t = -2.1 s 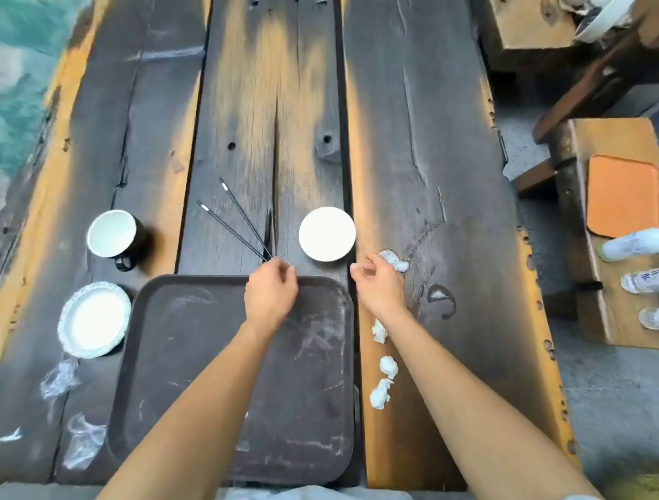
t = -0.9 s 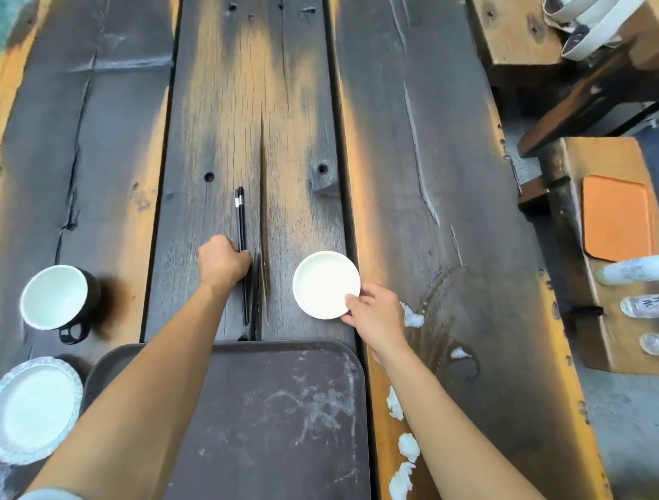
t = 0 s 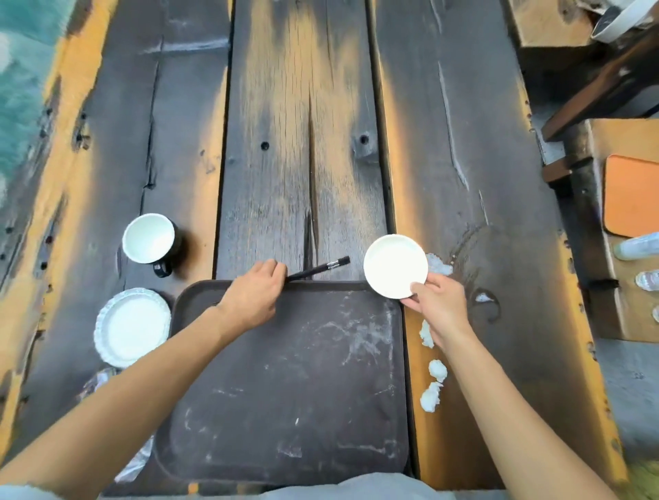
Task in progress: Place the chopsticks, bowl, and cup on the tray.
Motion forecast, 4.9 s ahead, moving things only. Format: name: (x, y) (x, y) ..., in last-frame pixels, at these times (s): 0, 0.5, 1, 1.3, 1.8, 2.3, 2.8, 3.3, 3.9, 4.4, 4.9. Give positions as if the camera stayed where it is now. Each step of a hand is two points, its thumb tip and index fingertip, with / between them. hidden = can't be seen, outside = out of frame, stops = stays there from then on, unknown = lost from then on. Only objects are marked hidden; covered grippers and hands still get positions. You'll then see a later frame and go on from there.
pair of black chopsticks: (286, 278) (288, 303) (283, 294) stops
white bowl: (395, 266) (384, 313) (373, 308) stops
black cup with white interior: (151, 240) (151, 240) (151, 240) (151, 240) (151, 240) (151, 240) (151, 240) (151, 239) (136, 260) (197, 302) (204, 321)
white saucer with patterned rim: (132, 327) (132, 327) (132, 327) (132, 327) (132, 327) (132, 327) (132, 327) (136, 327) (109, 321) (175, 337) (200, 329)
left hand: (267, 293)/(276, 278) (272, 312)/(284, 297) (265, 306)/(277, 301) (271, 298)/(282, 293) (282, 309)/(282, 294) (162, 372)/(162, 361) (82, 360)/(77, 352) (101, 345)/(109, 339) (71, 345)/(75, 340) (143, 364)/(141, 357) (173, 355)/(174, 348)
right hand: (412, 291)/(413, 272) (403, 337)/(398, 324) (392, 327)/(391, 311) (391, 321)/(396, 307) (406, 321)/(415, 303) (302, 322)/(298, 309) (158, 302)/(170, 293) (147, 273)/(166, 270) (133, 297)/(140, 298) (189, 346)/(188, 349) (199, 361)/(196, 363)

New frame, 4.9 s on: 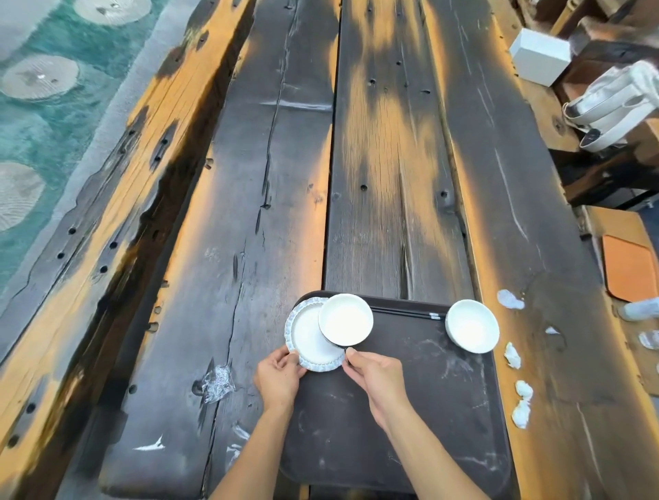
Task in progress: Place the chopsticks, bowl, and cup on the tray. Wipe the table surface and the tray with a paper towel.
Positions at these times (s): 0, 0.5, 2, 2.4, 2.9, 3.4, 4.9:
black cup with white interior: (346, 321) (328, 324) (330, 331) stops
round white paper towel wad: (524, 390) (524, 390) (524, 390) (524, 390) (524, 390) (531, 385) (471, 394)
crumpled white paper towel: (521, 413) (521, 413) (521, 413) (521, 413) (536, 409) hidden (470, 410)
crumpled white paper towel: (512, 356) (512, 356) (512, 356) (512, 356) (512, 356) (512, 356) (466, 395)
left hand: (295, 355)/(291, 350) (298, 352)/(299, 363) (314, 377)/(316, 385) (375, 408)/(373, 401) (419, 441)/(405, 380) stops
right hand: (347, 354)/(344, 356) (321, 357)/(317, 362) (343, 372)/(338, 375) (468, 394)/(464, 387) (531, 409)/(539, 396) (534, 388)/(525, 373) (473, 415)/(463, 381)

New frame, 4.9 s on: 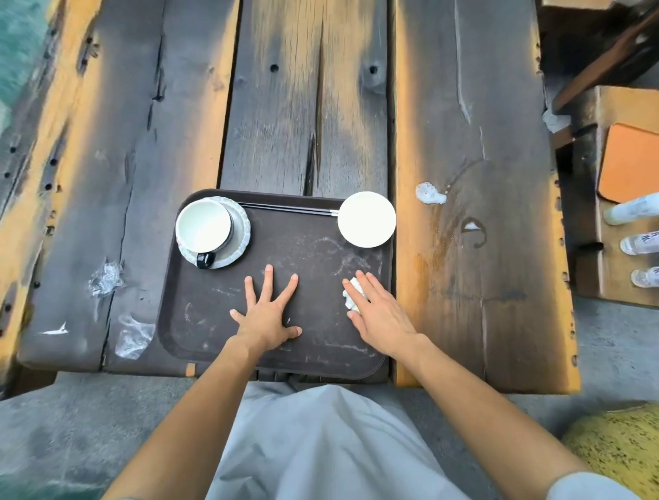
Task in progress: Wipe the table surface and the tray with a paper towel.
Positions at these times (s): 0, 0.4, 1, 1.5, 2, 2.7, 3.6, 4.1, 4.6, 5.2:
round white paper towel wad: (354, 289) (356, 290) (359, 293) (359, 293) (359, 293) (359, 293) (359, 293) (359, 293) (367, 292) (491, 234)
crumpled clear plastic wrapper: (105, 278) (105, 278) (103, 278) (110, 274) (137, 306) (190, 310) (190, 311) (190, 311) (190, 311) hidden
clear plastic wrapper: (134, 337) (134, 337) (134, 337) (129, 342) (139, 306) (192, 312) (192, 312) (192, 312) (192, 312) hidden
left hand: (300, 332)/(296, 277) (280, 315)/(277, 289) (82, 297)/(79, 284) (97, 283)/(107, 272) (118, 307)/(136, 296) (160, 318)/(171, 304) (157, 302)/(165, 290) (302, 318)/(310, 275) (303, 312)/(313, 276) (372, 167)/(369, 157)
right hand: (352, 308)/(349, 276) (333, 297)/(334, 267) (145, 323)/(146, 306) (130, 337)/(136, 313) (125, 311)/(138, 303) (185, 313)/(207, 301) (202, 317)/(231, 304) (357, 312)/(366, 294) (368, 292)/(371, 292) (501, 236)/(497, 224)

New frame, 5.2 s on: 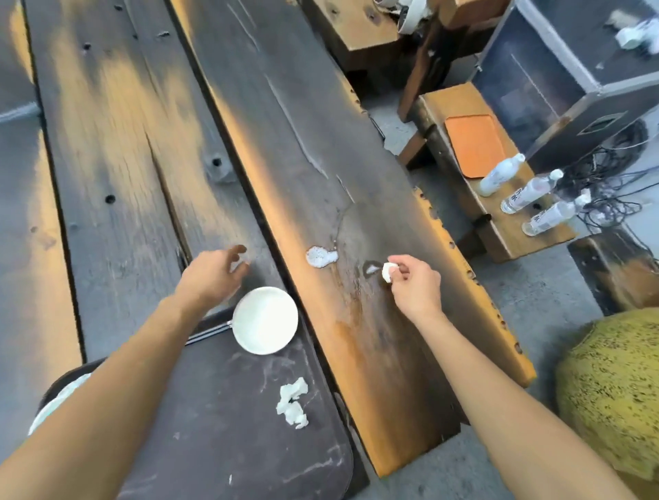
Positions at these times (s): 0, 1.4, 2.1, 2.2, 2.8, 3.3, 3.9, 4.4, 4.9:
round white paper towel wad: (389, 272) (340, 296) (383, 226) (381, 206) (370, 200) (366, 205) (381, 198) (385, 195) (391, 191)
left hand: (248, 261)/(244, 249) (275, 242)/(273, 217) stops
right hand: (397, 272)/(389, 261) (343, 296)/(342, 293) (380, 225)/(381, 223) (378, 203)/(381, 200) (369, 197)/(370, 196) (362, 203)/(365, 200) (381, 194)/(382, 192) (389, 195)/(384, 186) (389, 195)/(391, 187)

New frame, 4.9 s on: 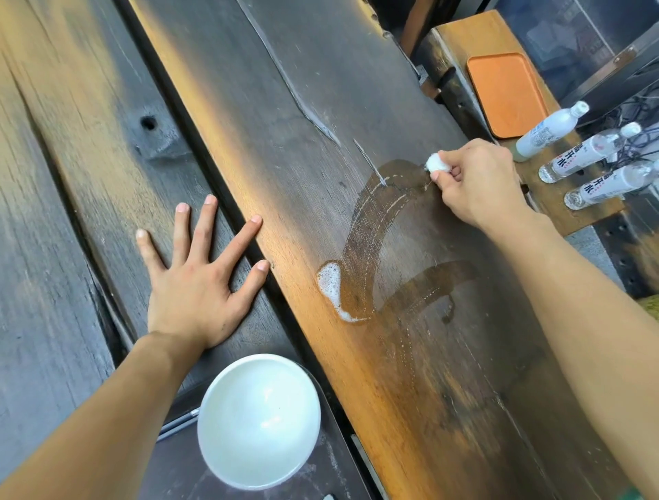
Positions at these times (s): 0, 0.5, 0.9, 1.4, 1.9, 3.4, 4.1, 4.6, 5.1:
round white paper towel wad: (438, 164) (373, 258) (410, 182) (431, 152) (405, 176) (335, 239) (415, 152) (409, 139) (399, 143)
right hand: (438, 170)/(438, 157) (374, 260)/(368, 252) (410, 186)/(406, 185) (430, 150)/(426, 149) (400, 178)/(398, 175) (338, 238)/(334, 236) (423, 144)/(410, 142) (409, 135)/(406, 136) (402, 145)/(396, 146)

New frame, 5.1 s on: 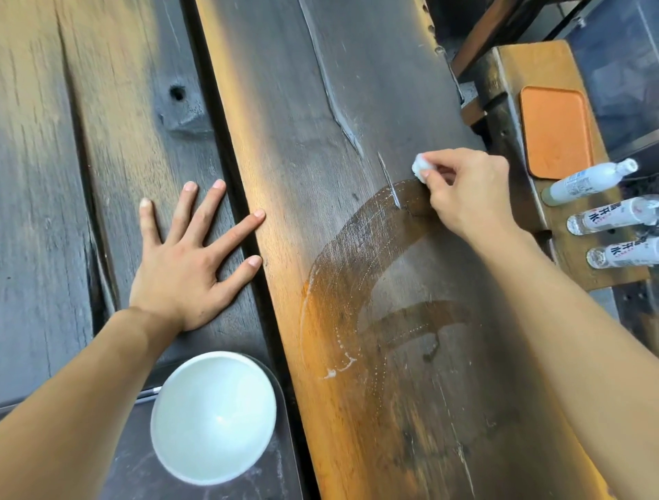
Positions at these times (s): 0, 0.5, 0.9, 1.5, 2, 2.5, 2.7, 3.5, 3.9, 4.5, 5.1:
round white paper towel wad: (423, 167) (434, 165) (451, 154) (348, 280) (403, 180) (375, 186) (308, 311) (363, 323) outside outside outside
left hand: (254, 258)/(256, 211) (254, 257)/(256, 211) (253, 257)/(255, 211) (253, 257)/(256, 210) (253, 257)/(256, 209) (253, 256)/(258, 211) (255, 255)/(257, 209) outside/(122, 452) outside outside outside
right hand: (426, 170)/(419, 169) (433, 165)/(429, 160) (453, 148)/(447, 140) (348, 274)/(346, 267) (400, 178)/(396, 174) (374, 185)/(369, 187) (306, 311)/(304, 305) (366, 323)/(356, 321) outside outside outside

